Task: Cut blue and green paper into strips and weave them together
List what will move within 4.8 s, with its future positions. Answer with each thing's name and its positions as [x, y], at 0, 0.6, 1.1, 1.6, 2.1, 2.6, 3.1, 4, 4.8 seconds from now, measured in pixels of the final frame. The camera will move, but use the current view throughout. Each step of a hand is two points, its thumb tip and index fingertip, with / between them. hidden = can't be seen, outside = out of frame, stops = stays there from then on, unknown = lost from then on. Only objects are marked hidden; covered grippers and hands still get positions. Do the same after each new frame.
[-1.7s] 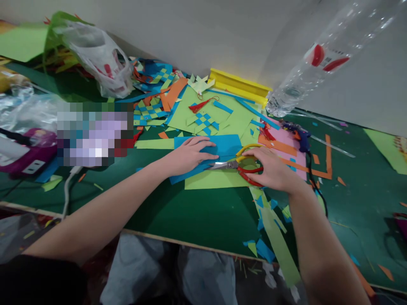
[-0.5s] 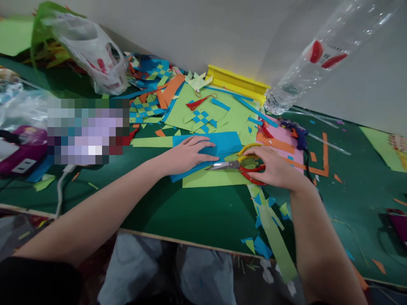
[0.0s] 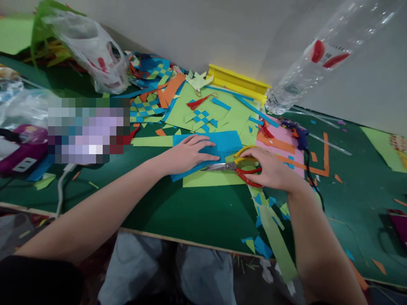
scissors with red and yellow handles: [235, 165] [231, 169] [241, 165] [255, 159] [249, 162] [234, 166] stops
left hand: [202, 157]/[217, 160] [202, 156]/[217, 158] [205, 157]/[212, 147] [203, 153]/[208, 140] [204, 153]/[208, 141] [211, 155]/[214, 144] [208, 162]/[215, 148] [202, 159]/[218, 160] [201, 157]/[218, 160]
right hand: [243, 173]/[239, 160] [239, 177]/[235, 163] [249, 175]/[247, 159] [258, 171]/[258, 154] [253, 173]/[253, 156] [242, 175]/[237, 160] [242, 175]/[238, 159] [247, 175]/[242, 159] [243, 176]/[239, 162]

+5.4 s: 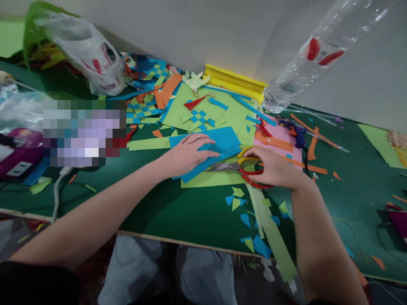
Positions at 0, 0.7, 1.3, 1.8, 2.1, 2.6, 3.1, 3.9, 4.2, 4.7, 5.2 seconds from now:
scissors with red and yellow handles: [239, 166] [235, 167] [232, 168] [229, 169] [227, 171] [221, 173] [217, 175] [210, 182] [210, 189] [260, 135] [259, 138]
left hand: [205, 157]/[218, 156] [201, 159]/[215, 158] [203, 160]/[216, 158] [202, 160]/[216, 158] [202, 160]/[216, 158] [204, 165]/[215, 158] [203, 162]/[216, 158] [200, 159]/[216, 157] [202, 159]/[216, 155] [205, 163]/[208, 152] [202, 160]/[202, 161]
right hand: [247, 174]/[243, 160] [245, 175]/[240, 161] [240, 176]/[237, 161] [238, 176]/[234, 163] [237, 178]/[232, 166] [230, 181]/[226, 168] [225, 182]/[222, 171] [220, 189]/[215, 176] [222, 192]/[216, 180] [256, 147]/[269, 135] [261, 148]/[270, 136]

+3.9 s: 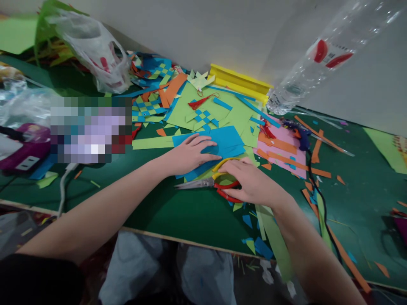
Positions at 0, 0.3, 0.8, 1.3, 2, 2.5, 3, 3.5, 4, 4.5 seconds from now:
scissors with red and yellow handles: [214, 182] [213, 189] [264, 136] [263, 139] [264, 143] stops
long blue paper strip: [213, 167] [213, 167] [213, 167] [213, 167] [210, 161] [214, 160] [221, 167] [217, 167] [220, 161] [218, 166]
left hand: [204, 159]/[219, 158] [206, 159]/[219, 155] [209, 162]/[212, 152] [206, 160]/[205, 160] [192, 132]/[193, 135] [210, 163]/[211, 154] [210, 175]/[216, 171] [207, 174]/[216, 161] [207, 161]/[211, 161] [209, 171]/[212, 163]
right hand: [223, 189]/[219, 176] [225, 192]/[219, 180] [260, 148]/[274, 136] [265, 149]/[274, 138] [244, 156]/[236, 152] [237, 163]/[231, 155] [229, 172]/[226, 150] [228, 174]/[226, 163] [233, 168]/[227, 166] [231, 171]/[230, 173]

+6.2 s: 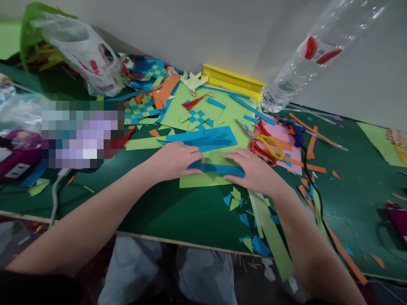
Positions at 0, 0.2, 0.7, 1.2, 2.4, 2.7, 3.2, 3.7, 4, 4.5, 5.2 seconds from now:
long blue paper strip: [213, 169] [212, 169] [209, 160] [211, 146] [204, 146] [199, 128] [192, 136] [189, 133] stops
left hand: [202, 173]/[198, 162] [202, 175]/[200, 163] [200, 162]/[200, 157] [197, 147]/[192, 149] [176, 115]/[169, 128] [192, 125]/[187, 132] [210, 160]/[203, 163] unknown
right hand: [225, 176]/[222, 159] [221, 176]/[219, 160] [224, 166]/[221, 166] [240, 151]/[239, 151] [225, 169]/[232, 171] [221, 164]/[227, 166] [212, 174]/[217, 174] [213, 171]/[215, 174] [214, 169]/[217, 173] [215, 168]/[216, 174] [213, 171]/[219, 179]

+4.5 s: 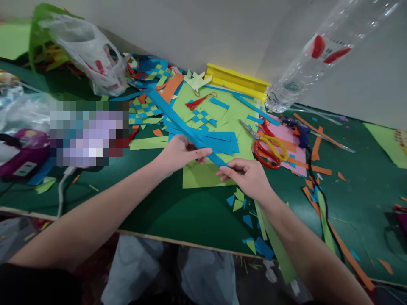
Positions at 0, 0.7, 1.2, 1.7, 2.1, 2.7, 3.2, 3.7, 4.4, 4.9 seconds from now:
long blue paper strip: [189, 131] [192, 132] [194, 132] [198, 143] [214, 127] [211, 143] [214, 156] [214, 157] [209, 161] [211, 163]
left hand: [212, 153]/[203, 158] [214, 154]/[203, 155] [217, 159]/[202, 163] [177, 111]/[170, 123] [186, 117]/[187, 123] [206, 145]/[199, 141] [211, 161]/[210, 156] [209, 156]/[206, 159] [206, 165]/[207, 161] [210, 166]/[208, 166]
right hand: [219, 168]/[220, 175] [217, 172]/[222, 180] [206, 165]/[207, 173] [211, 170]/[218, 182] [226, 158]/[232, 169] [227, 156]/[227, 148] [227, 159]/[222, 159] [228, 159]/[222, 160] [225, 162]/[220, 165] [218, 166]/[215, 169]

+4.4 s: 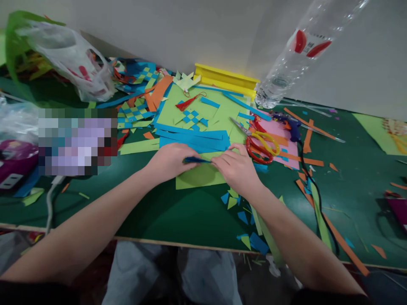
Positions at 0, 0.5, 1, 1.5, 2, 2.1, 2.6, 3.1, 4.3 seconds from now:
long blue paper strip: [201, 160] [203, 163] [205, 158] [205, 145] [203, 132] [203, 131] [194, 126] [184, 129] [187, 141]
left hand: [198, 164]/[200, 161] [202, 165]/[201, 165] [197, 158]/[196, 159] [183, 142]/[181, 141] [174, 123]/[171, 131] [171, 120]/[170, 129] [164, 113]/[161, 103] [161, 112]/[180, 115] [197, 148]/[188, 151]
right hand: [217, 160]/[212, 164] [210, 165]/[208, 168] [214, 160]/[212, 164] [227, 149]/[226, 150] [235, 140]/[237, 144] [237, 138]/[238, 144] [229, 143]/[230, 149] [223, 146]/[224, 148] [210, 162]/[215, 170]

